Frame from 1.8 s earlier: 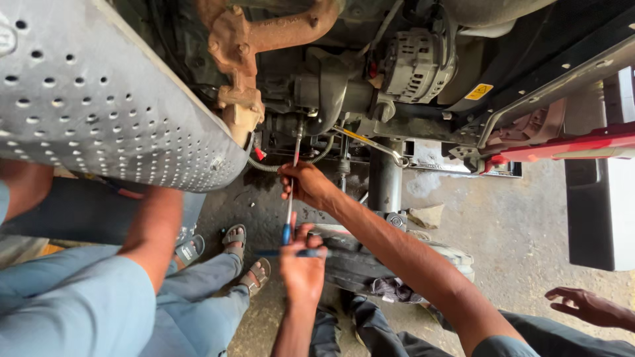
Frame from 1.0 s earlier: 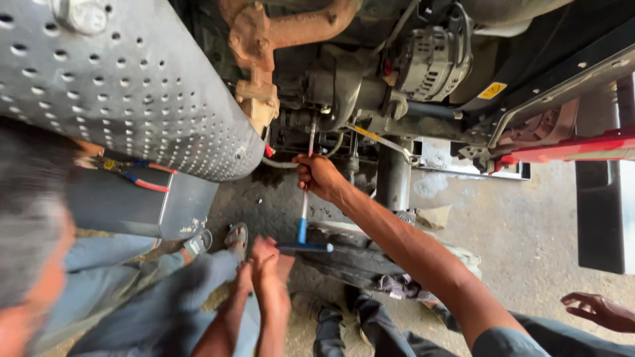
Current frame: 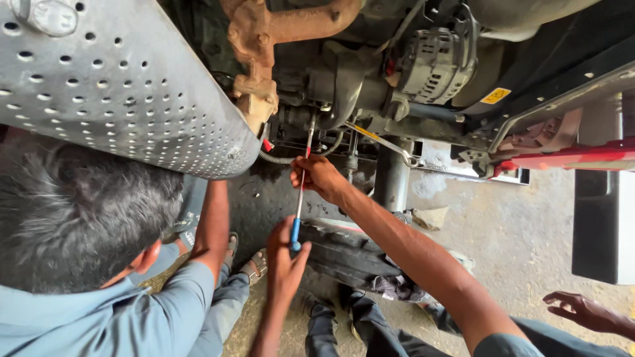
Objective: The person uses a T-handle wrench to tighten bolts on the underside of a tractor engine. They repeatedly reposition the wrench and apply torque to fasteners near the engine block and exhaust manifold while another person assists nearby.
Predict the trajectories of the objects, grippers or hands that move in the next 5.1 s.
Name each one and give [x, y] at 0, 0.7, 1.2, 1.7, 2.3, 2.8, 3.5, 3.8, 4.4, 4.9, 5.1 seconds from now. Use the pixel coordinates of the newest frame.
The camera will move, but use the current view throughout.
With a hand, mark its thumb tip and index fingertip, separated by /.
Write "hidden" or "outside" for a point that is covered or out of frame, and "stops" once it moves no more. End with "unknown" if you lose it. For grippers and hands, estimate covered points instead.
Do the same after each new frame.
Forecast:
blue T-handle socket wrench: [302, 186] [299, 185] [302, 187] [296, 199] [307, 190] [300, 192] [301, 193] [306, 214] [349, 236] [340, 217] [333, 210]
left hand: [307, 246]/[294, 223] [295, 236]/[285, 211] [299, 231]/[287, 201] [294, 246]/[292, 220] [285, 277]/[319, 277] [288, 242]/[295, 248] [284, 245]/[286, 243] [265, 262]/[275, 275] [243, 115]/[239, 109] [273, 107]/[268, 112] [273, 104]/[274, 113]
right hand: [300, 157]/[292, 167] [311, 155]/[306, 168] [308, 164]/[301, 174] [322, 164]/[316, 171] [306, 164]/[304, 171] [332, 157]/[328, 167] [317, 156]/[312, 170] [304, 197]/[296, 212] [345, 219]/[339, 234] [337, 209]/[330, 224] [330, 198]/[323, 214]

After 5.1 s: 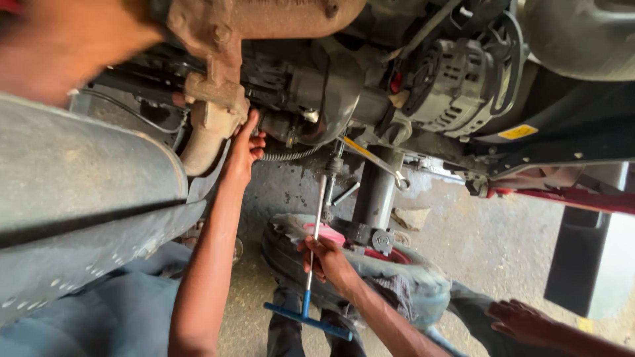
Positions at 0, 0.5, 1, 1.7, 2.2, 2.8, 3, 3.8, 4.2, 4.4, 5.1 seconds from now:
blue T-handle socket wrench: [314, 250] [297, 254] [285, 231] [272, 218] [276, 208] [269, 209] [268, 209] [266, 207] [265, 201] [260, 206] [250, 221]
left hand: [256, 113]/[257, 120] [259, 117]/[258, 123] [263, 117]/[262, 119] [269, 105]/[269, 137] [270, 108]/[273, 128] [277, 111]/[273, 138] [278, 112]/[275, 139] [276, 113]/[276, 140] [217, 202]/[226, 189] [226, 286]/[259, 279] [230, 311]/[222, 291]
right hand: [312, 236]/[301, 251] [292, 238]/[286, 256] [279, 216]/[272, 233] [266, 205]/[259, 220] [272, 191]/[262, 209] [263, 205]/[256, 220] [262, 204]/[256, 219] [258, 199]/[252, 215] [260, 194]/[253, 213] [254, 196]/[248, 215] [248, 195]/[242, 214]

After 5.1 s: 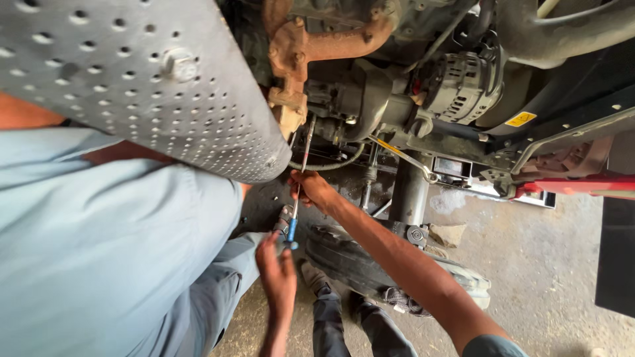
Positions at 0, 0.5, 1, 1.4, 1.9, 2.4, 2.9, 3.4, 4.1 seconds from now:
blue T-handle socket wrench: [299, 186] [301, 185] [307, 183] [310, 183] [305, 182] [309, 192] [311, 190] [309, 183] [306, 186]
left hand: [284, 253]/[277, 241] [299, 234]/[298, 226] [288, 251]/[320, 245] [316, 240]/[307, 222] [284, 238]/[307, 233] [304, 255]/[299, 249] [316, 249]/[311, 240] [307, 233]/[313, 228] [310, 218]/[315, 213]

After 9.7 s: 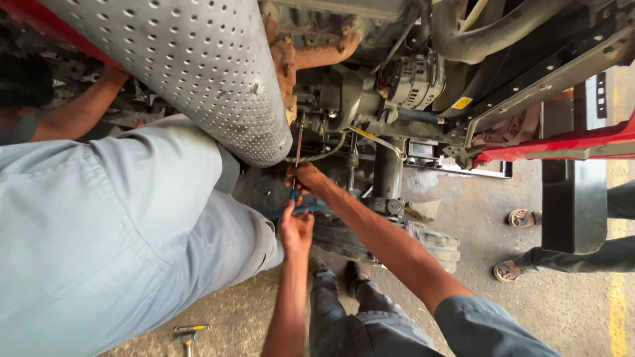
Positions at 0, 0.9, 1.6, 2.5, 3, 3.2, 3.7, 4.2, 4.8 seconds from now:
left hand: [288, 202]/[294, 196] [302, 195]/[298, 188] [300, 201]/[295, 192] [297, 216]/[297, 209] [288, 200]/[286, 189] [283, 216]/[280, 208] [286, 199]/[288, 184] [287, 159]/[291, 158] [296, 160]/[303, 168]
right hand: [289, 170]/[288, 175] [294, 163]/[293, 172] [291, 162]/[290, 171] [289, 162]/[288, 167] [288, 163]/[286, 168] [289, 161]/[287, 165] [302, 193]/[296, 182] [290, 206]/[293, 201] [276, 213]/[292, 203]

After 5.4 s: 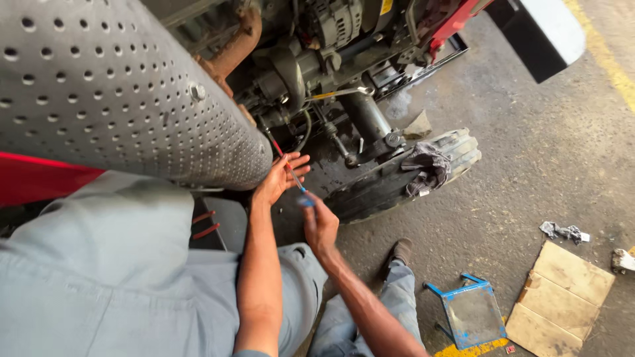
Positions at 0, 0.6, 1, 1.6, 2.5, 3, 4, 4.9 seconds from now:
blue T-handle socket wrench: [289, 169] [291, 170] [287, 173] [283, 176] [281, 181] [275, 165] [276, 169] [278, 173]
left hand: [285, 155]/[297, 155] [281, 154]/[295, 157] [282, 157]/[297, 159] [273, 150]/[289, 152] [234, 204]/[249, 195] [223, 228]/[240, 220] [260, 141]/[272, 133] [257, 144]/[269, 135]
right hand: [307, 205]/[313, 191] [307, 194]/[315, 189] [299, 193]/[308, 182] [301, 207]/[300, 204] [286, 218]/[306, 185] [274, 197]/[298, 172] [285, 211]/[285, 187] [290, 211]/[285, 184]

